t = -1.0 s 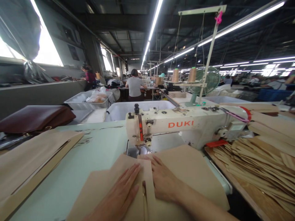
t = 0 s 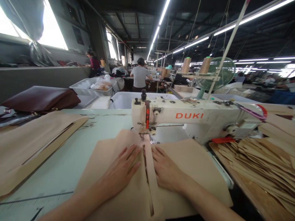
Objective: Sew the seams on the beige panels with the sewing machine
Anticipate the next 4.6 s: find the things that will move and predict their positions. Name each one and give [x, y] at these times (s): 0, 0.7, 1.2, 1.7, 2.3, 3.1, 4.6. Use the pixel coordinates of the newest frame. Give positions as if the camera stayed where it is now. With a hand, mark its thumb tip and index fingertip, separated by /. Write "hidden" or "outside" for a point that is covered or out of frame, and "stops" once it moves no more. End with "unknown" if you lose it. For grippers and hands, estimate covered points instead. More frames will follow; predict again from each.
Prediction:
beige panel with slit: [119, 178] [118, 177] [118, 167] [120, 155] [120, 159] [115, 195] [114, 185]
beige panel with zipper: [189, 173] [189, 171] [184, 165] [181, 152] [183, 156] [189, 172] [187, 167]
left hand: [139, 163]/[142, 148] [138, 165]/[144, 153] [143, 167]/[145, 150] [142, 159]/[144, 143] [142, 157]/[145, 142] outside/[148, 208] outside/[149, 216]
right hand: [149, 169]/[139, 155] [149, 168]/[140, 157] [148, 157]/[142, 147] [148, 150]/[143, 141] [148, 149]/[143, 141] [167, 208]/[166, 219] [158, 213]/[153, 218]

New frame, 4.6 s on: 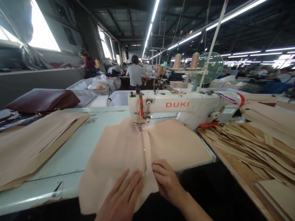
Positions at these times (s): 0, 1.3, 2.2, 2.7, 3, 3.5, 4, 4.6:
beige panel with slit: [118, 160] [119, 154] [121, 137] [120, 137] [119, 136] [119, 133] [120, 128] [119, 126]
beige panel with zipper: [175, 144] [175, 142] [169, 133] [171, 131] [170, 131] [170, 129] [168, 125] [167, 123]
right hand: [153, 177]/[149, 181] [148, 156]/[140, 151] [146, 139]/[139, 136] [143, 132]/[143, 132] unknown

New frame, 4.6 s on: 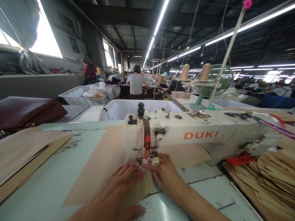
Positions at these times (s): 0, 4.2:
beige panel with slit: [108, 163] [170, 161]
beige panel with zipper: [180, 155] [149, 187]
left hand: [141, 210]/[147, 173] [135, 173]/[140, 173]
right hand: [152, 171]/[140, 167] [157, 176]/[149, 172]

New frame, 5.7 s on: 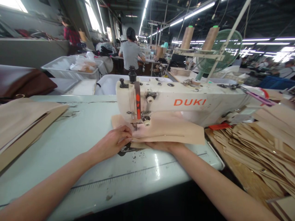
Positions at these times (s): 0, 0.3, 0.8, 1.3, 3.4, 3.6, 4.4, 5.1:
beige panel with slit: [161, 129] [162, 130] [161, 129] [159, 129] [156, 123] stops
left hand: [133, 137]/[133, 142] [132, 138]/[132, 144] [132, 138]/[132, 145] [128, 163]/[135, 143] [135, 156]/[140, 135] [134, 156]/[139, 136] [132, 155]/[136, 133] [135, 154]/[138, 132]
right hand: [157, 127]/[141, 123] [146, 136]/[137, 127] [143, 137]/[140, 129] [187, 150]/[186, 142] unknown

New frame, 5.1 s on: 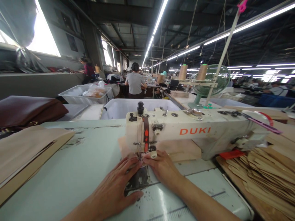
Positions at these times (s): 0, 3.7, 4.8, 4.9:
beige panel with slit: [162, 149] [184, 214] [179, 220] outside
left hand: [139, 193]/[143, 163] outside outside outside
right hand: [149, 163]/[140, 161] outside outside outside

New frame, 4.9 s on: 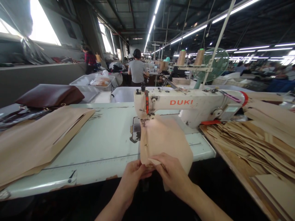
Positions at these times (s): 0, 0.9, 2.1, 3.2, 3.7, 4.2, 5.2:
beige panel with slit: [165, 144] [166, 141] [169, 143] [164, 137] [164, 134] [164, 131] [163, 138]
left hand: [152, 160]/[155, 162] [150, 161]/[154, 160] [140, 148]/[142, 144] [145, 149]/[147, 135] [146, 144]/[148, 130] [143, 139]/[147, 128] [146, 163]/[148, 144]
right hand: [154, 163]/[146, 162] [154, 164]/[150, 164] [154, 168]/[151, 168] unknown

